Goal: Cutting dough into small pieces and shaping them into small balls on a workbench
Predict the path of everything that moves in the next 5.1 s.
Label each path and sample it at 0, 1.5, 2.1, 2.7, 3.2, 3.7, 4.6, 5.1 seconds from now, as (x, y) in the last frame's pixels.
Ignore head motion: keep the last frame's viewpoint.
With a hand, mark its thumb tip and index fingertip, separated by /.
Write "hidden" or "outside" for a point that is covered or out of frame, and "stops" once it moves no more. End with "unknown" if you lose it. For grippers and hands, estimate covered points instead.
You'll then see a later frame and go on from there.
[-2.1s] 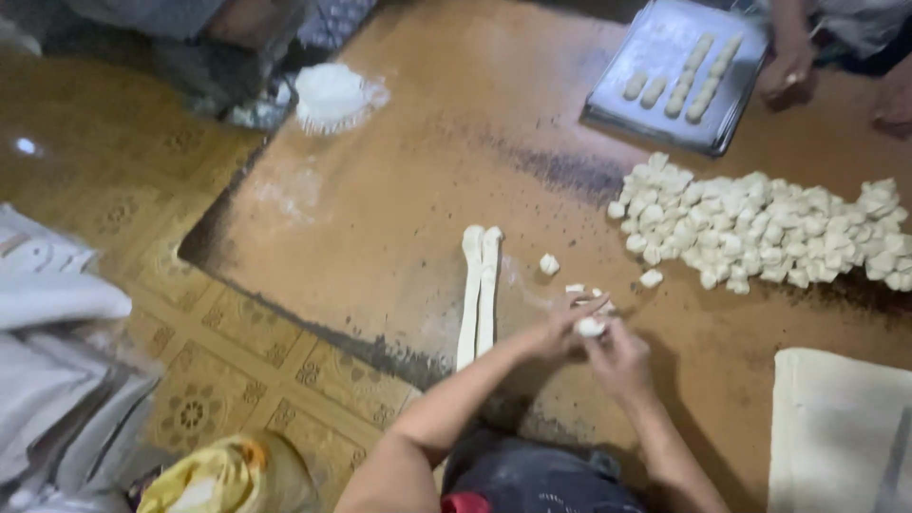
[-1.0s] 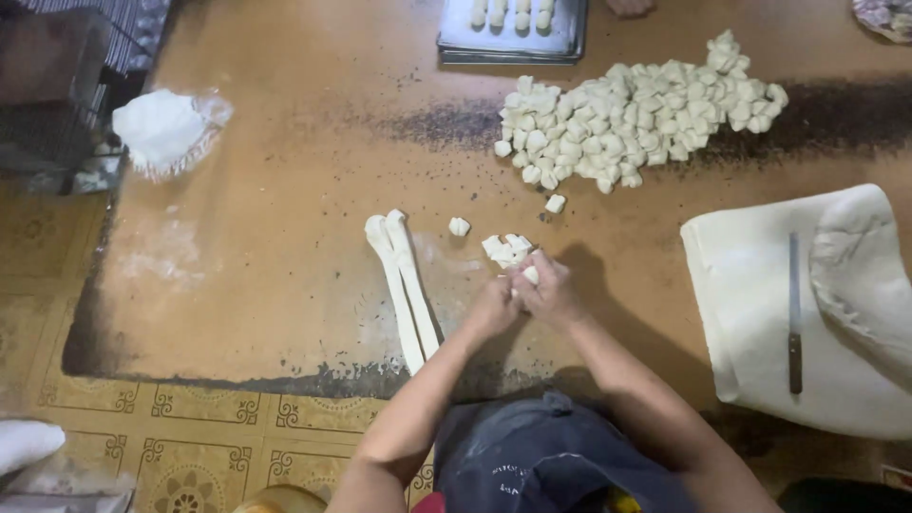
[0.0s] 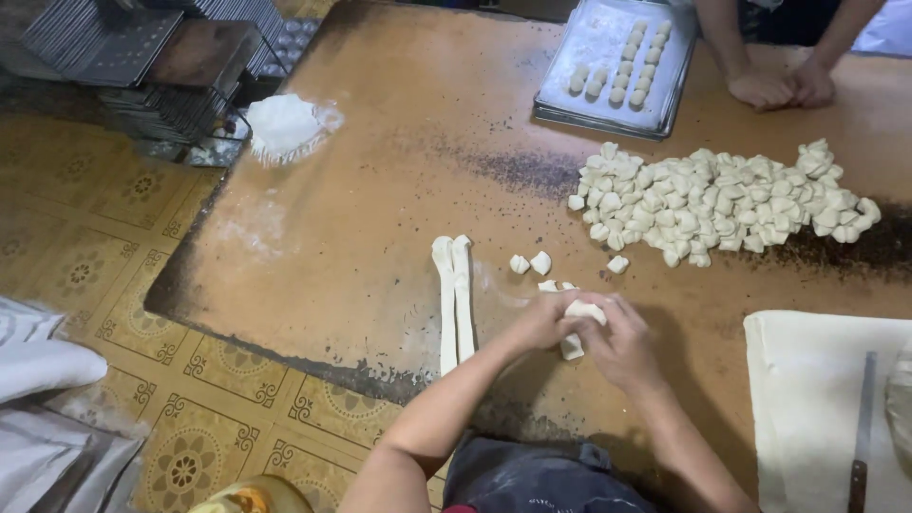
short dough strip: (584, 312) (591, 379) hidden hidden hidden hidden hidden hidden
long dough strip: (463, 304) (463, 304) (463, 304) (513, 345) (554, 371) (581, 370) (548, 368) (540, 358)
handful of small dough pieces: (556, 289) (556, 289) (620, 199) hidden hidden hidden hidden hidden
left hand: (589, 326)/(594, 312) (584, 360)/(577, 359) (579, 258)/(577, 221) (630, 327)/(620, 310) (644, 394)/(653, 379) (505, 377)/(499, 361) (639, 374)/(633, 367) (629, 344)/(641, 328)
right hand: (572, 323)/(578, 306) (587, 329)/(613, 330) (623, 267)/(663, 232) (588, 345)/(616, 307) (641, 352)/(631, 348) (660, 358)/(678, 372) (635, 338)/(630, 349) (626, 345)/(635, 319)

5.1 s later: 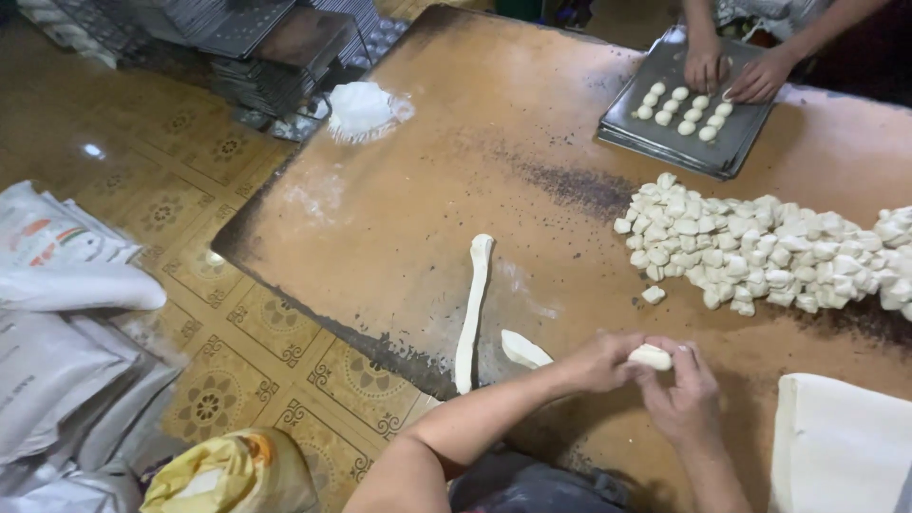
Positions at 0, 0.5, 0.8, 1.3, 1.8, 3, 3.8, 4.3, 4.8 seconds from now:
long dough strip: (549, 365) (532, 357) (554, 370) (537, 361) (530, 353) (520, 345) (530, 358) (571, 345) (576, 354)
left hand: (641, 370)/(657, 357) (589, 395)/(643, 341) (620, 394)/(606, 391) (606, 358)/(631, 349) (599, 367)/(637, 313) (573, 358)/(605, 307) (584, 381)/(577, 385) (576, 346)/(584, 355) (576, 358)/(598, 299)
right hand: (637, 368)/(652, 345) (602, 380)/(615, 373) (633, 360)/(643, 381) (599, 357)/(612, 343) (600, 353)/(604, 345) (578, 348)/(582, 342) (590, 343)/(603, 353) (571, 350)/(579, 336) (570, 353)/(572, 349)

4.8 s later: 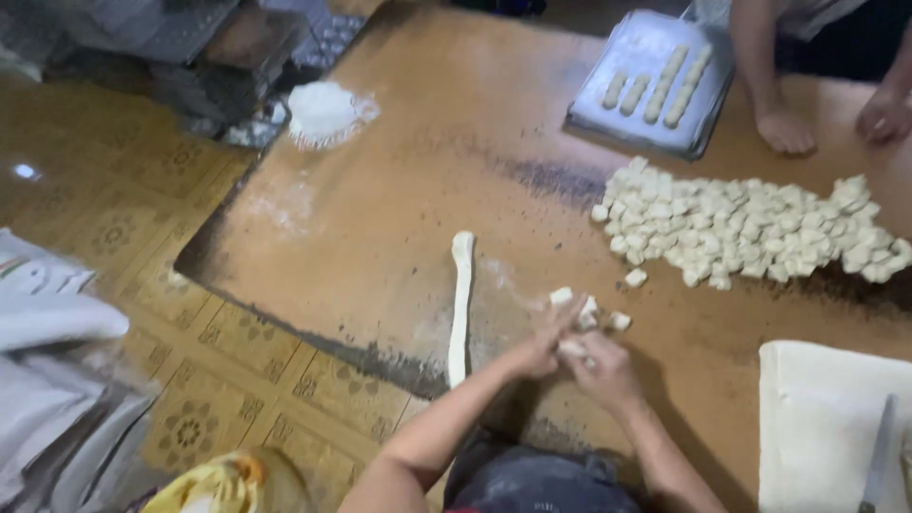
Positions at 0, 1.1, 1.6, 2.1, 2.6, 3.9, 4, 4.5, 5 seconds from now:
long dough strip: (570, 348) (590, 364) (590, 369) (587, 372) (596, 347) hidden hidden hidden hidden
long dough strip: (462, 308) (462, 308) (462, 308) (462, 308) (462, 308) (462, 308) (462, 308) (464, 314) (592, 360)
left hand: (573, 354)/(591, 294) (564, 363)/(588, 307) (600, 378)/(609, 368) (593, 382)/(587, 387) (589, 355)/(594, 362) (571, 313)/(572, 315) (531, 329)/(525, 325) (461, 345)/(464, 327) (640, 426)/(653, 359)
right hand: (567, 350)/(568, 346) (573, 347)/(594, 327) (603, 368)/(626, 340) (595, 345)/(608, 356) (580, 347)/(593, 338) (569, 302)/(567, 293) (519, 301)/(522, 300) (469, 269)/(474, 260) (682, 400)/(705, 403)

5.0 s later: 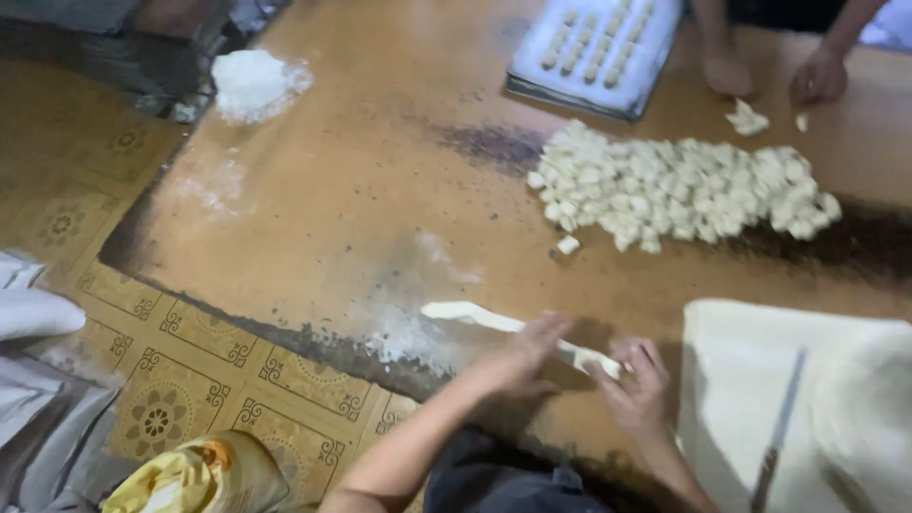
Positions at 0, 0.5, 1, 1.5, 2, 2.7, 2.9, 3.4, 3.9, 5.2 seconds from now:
long dough strip: (516, 328) (513, 365) (481, 336) (484, 362) (487, 344) (472, 342) (489, 344) (478, 335) (461, 319) (468, 323)
left hand: (557, 390)/(568, 324) (603, 371)/(613, 322) (576, 355)/(581, 346) (555, 389)/(594, 333) (559, 380)/(598, 336) (548, 380)/(582, 324) (577, 356)/(577, 360) (554, 346)/(570, 331) (528, 329)/(557, 285) (522, 331)/(522, 339)
right hand: (591, 364)/(612, 365) (594, 356)/(595, 341) (551, 337)/(569, 326) (550, 384)/(555, 379) (565, 372)/(583, 338) (540, 363)/(548, 356) (569, 339)/(581, 340) (548, 338)/(550, 332) (528, 326)/(530, 320) (509, 326)/(524, 316)

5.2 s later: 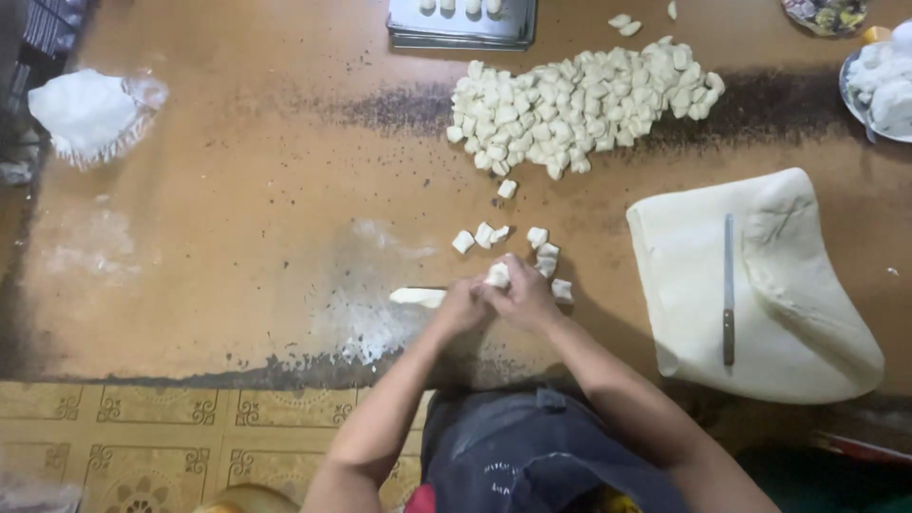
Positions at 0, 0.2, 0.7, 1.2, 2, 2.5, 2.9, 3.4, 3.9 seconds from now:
long dough strip: (439, 298) (494, 307) (545, 301) (542, 269) (601, 332) (606, 306) (596, 290) (578, 270) hidden
handful of small dough pieces: (519, 245) (519, 245) (519, 245) (519, 245) (519, 245) (519, 245) (519, 245) (519, 245) (544, 244)
left hand: (494, 288)/(496, 295) (525, 314)/(528, 314) (548, 308)/(545, 312) (544, 276)/(555, 261) (608, 334)/(617, 335) (612, 319)/(599, 324) (596, 298)/(612, 274) (565, 280)/(600, 225) (512, 261)/(502, 229)
right hand: (481, 287)/(492, 273) (532, 276)/(556, 255) (548, 269)/(557, 276) (527, 275)/(538, 257) (587, 275)/(605, 254) (609, 276)/(622, 286) (587, 291)/(589, 281) (565, 284)/(574, 272) (573, 289)/(595, 243)

